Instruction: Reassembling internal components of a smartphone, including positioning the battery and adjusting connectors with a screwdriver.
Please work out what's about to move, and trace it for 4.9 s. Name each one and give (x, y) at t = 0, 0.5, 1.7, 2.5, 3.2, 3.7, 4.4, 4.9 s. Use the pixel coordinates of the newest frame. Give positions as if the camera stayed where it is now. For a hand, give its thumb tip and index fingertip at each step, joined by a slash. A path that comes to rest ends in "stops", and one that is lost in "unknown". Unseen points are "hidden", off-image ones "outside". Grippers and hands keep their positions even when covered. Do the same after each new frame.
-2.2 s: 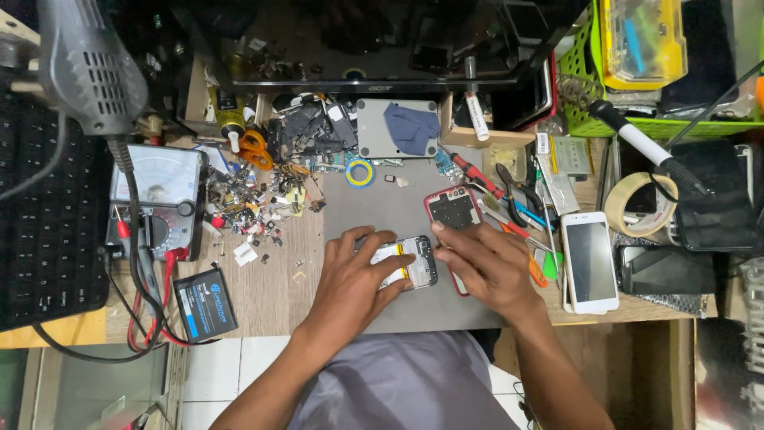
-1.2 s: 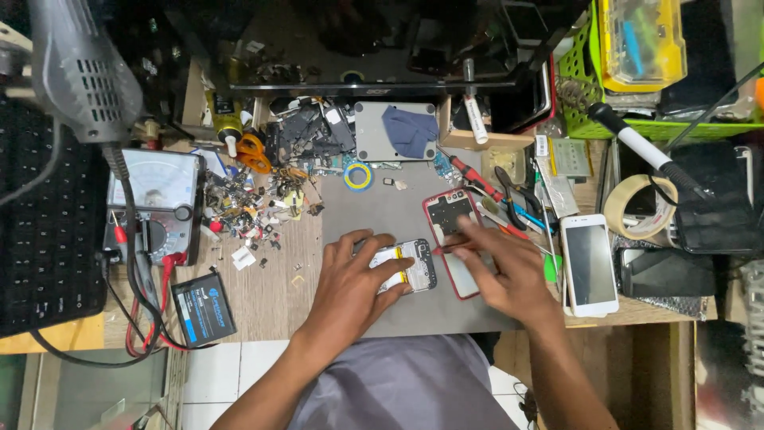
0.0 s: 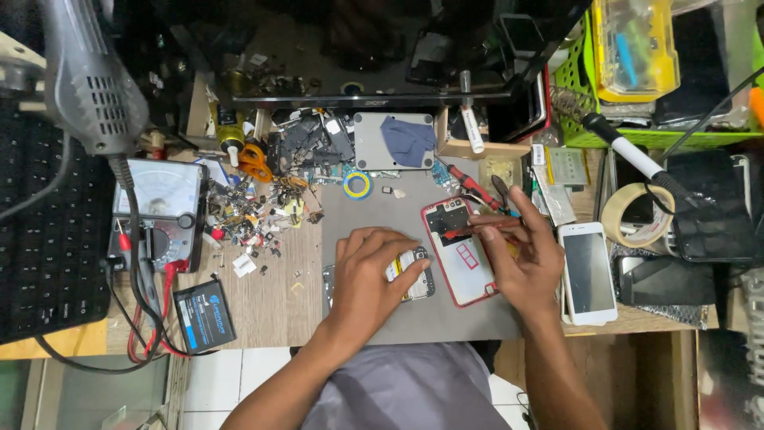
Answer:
orange precision screwdriver: (485, 227) (483, 243) (490, 249) (489, 251) (448, 258) (447, 256) (445, 258) (436, 262)
left hand: (427, 266)/(419, 247) (434, 257)/(431, 253) (434, 263)/(429, 251) (438, 278)/(435, 250) (405, 266)/(398, 250) stops
right hand: (489, 227)/(516, 186) (487, 244)/(522, 202) (502, 251)/(548, 207) (498, 254)/(545, 210) (443, 262)/(445, 229) (442, 263)/(440, 229) (439, 264)/(434, 233) (429, 267)/(418, 248)

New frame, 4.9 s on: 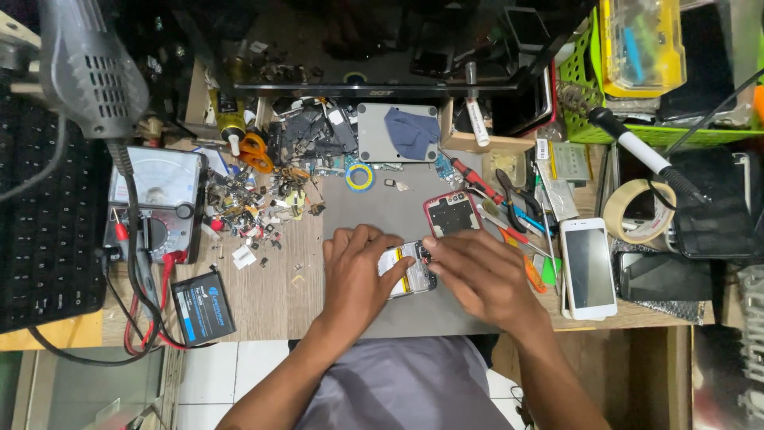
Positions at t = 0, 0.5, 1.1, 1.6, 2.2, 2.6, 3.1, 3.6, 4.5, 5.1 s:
orange precision screwdriver: (442, 256) (445, 254) (444, 256) (445, 252) (443, 252) (444, 255) (472, 245) stops
left hand: (409, 261)/(399, 244) (409, 261)/(400, 244) (410, 261)/(400, 243) (409, 261)/(400, 244) (409, 261)/(400, 244) (409, 261)/(400, 243) (418, 267)/(419, 246) (430, 271)/(435, 257) (428, 267)/(429, 255) (414, 251)/(421, 252)
right hand: (434, 260)/(423, 241) (441, 255)/(429, 228) (431, 263)/(427, 236) (439, 253)/(429, 221) (434, 253)/(428, 233) (437, 259)/(422, 230) (483, 247)/(507, 200) (493, 246)/(524, 197) (492, 245)/(525, 196) (490, 251)/(526, 208)

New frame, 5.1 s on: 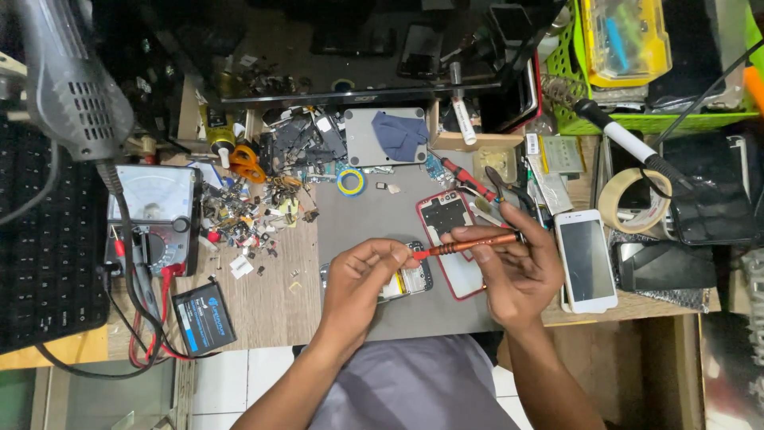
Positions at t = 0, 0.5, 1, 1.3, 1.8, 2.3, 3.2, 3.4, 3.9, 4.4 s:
orange precision screwdriver: (464, 246) (465, 246) (462, 249) (460, 249) (456, 250) (470, 255) (458, 276) (457, 277) (452, 278) (447, 280)
left hand: (403, 253)/(411, 253) (401, 246)/(413, 240) (394, 248)/(405, 243) (394, 247)/(404, 243) (394, 248)/(401, 243) (411, 261)/(421, 256) (408, 298)/(411, 276) stops
right hand: (478, 248)/(510, 204) (478, 248)/(502, 225) (473, 252)/(496, 233) (472, 253)/(494, 235) (464, 254)/(485, 238) (482, 260)/(511, 226) (455, 278)/(457, 251) (453, 279)/(455, 252) (450, 279)/(446, 252) (444, 283)/(436, 264)

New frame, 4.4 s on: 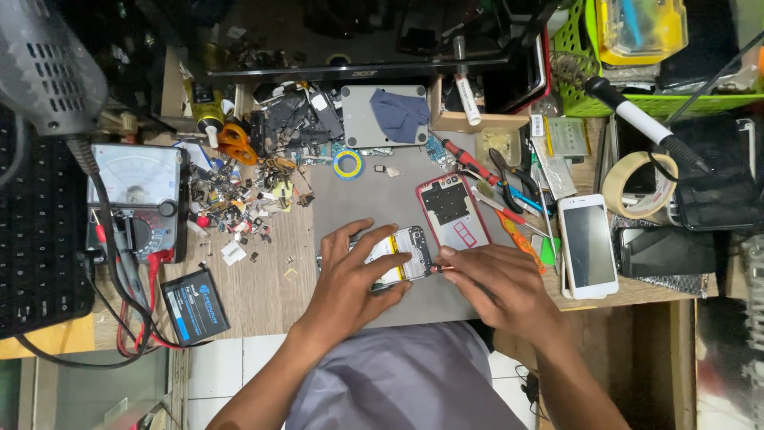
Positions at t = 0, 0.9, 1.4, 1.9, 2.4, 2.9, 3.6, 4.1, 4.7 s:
orange precision screwdriver: (451, 268) (450, 262) (452, 259) (452, 259) (449, 259) (454, 257) (447, 258) (448, 257) (463, 204)
left hand: (404, 282)/(409, 262) (404, 276)/(410, 253) (405, 275)/(409, 254) (417, 263)/(412, 254) stops
right hand: (448, 270)/(440, 251) (445, 274)/(440, 242) (459, 259)/(453, 228) (457, 260)/(444, 235) (447, 262)/(439, 239) (454, 259)/(449, 237) (448, 255)/(440, 239) (448, 255)/(438, 241) (460, 206)/(471, 179)

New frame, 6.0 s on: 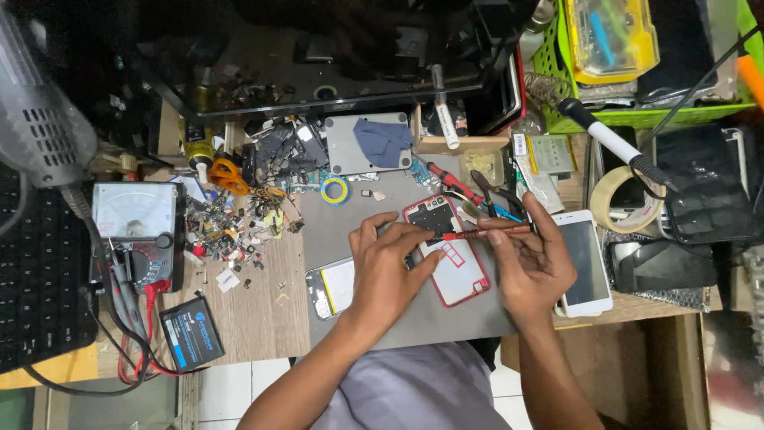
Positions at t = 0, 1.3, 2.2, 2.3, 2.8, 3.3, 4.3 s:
orange precision screwdriver: (486, 232) (461, 238) (447, 242) (448, 242) (447, 246) (449, 244) (466, 245)
left hand: (438, 255)/(431, 238) (412, 258)/(411, 253) (401, 259)/(402, 257) (401, 260)/(403, 258) (399, 263)/(400, 261) (400, 261)/(400, 257) (411, 268)/(410, 257)
right hand: (494, 232)/(531, 196) (467, 236)/(501, 192) (449, 239)/(478, 198) (454, 239)/(481, 198) (449, 243)/(476, 202) (455, 239)/(484, 199) (480, 242)/(518, 201)

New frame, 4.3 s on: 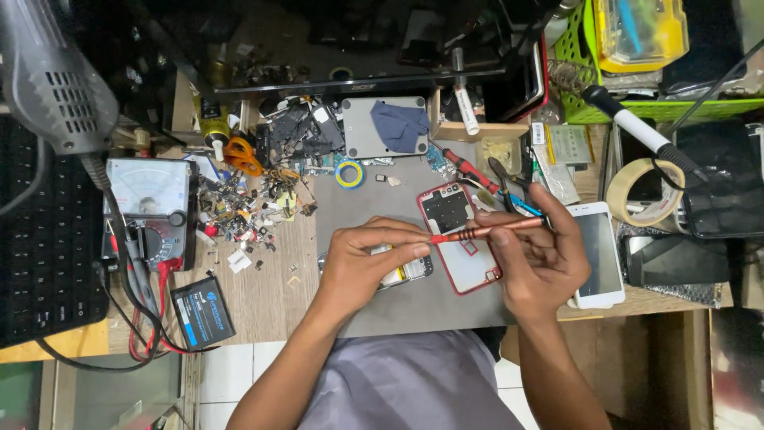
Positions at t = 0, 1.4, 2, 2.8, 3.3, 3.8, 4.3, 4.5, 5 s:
orange precision screwdriver: (486, 231) (459, 249) (451, 252) (444, 258) stops
left hand: (429, 252)/(429, 241) (407, 280)/(413, 270) stops
right hand: (500, 229)/(541, 187) (452, 252)/(462, 220) (449, 254)/(451, 223) (444, 259)/(433, 239) (448, 264)/(430, 244) (444, 264)/(433, 235) (441, 262)/(429, 241) stops

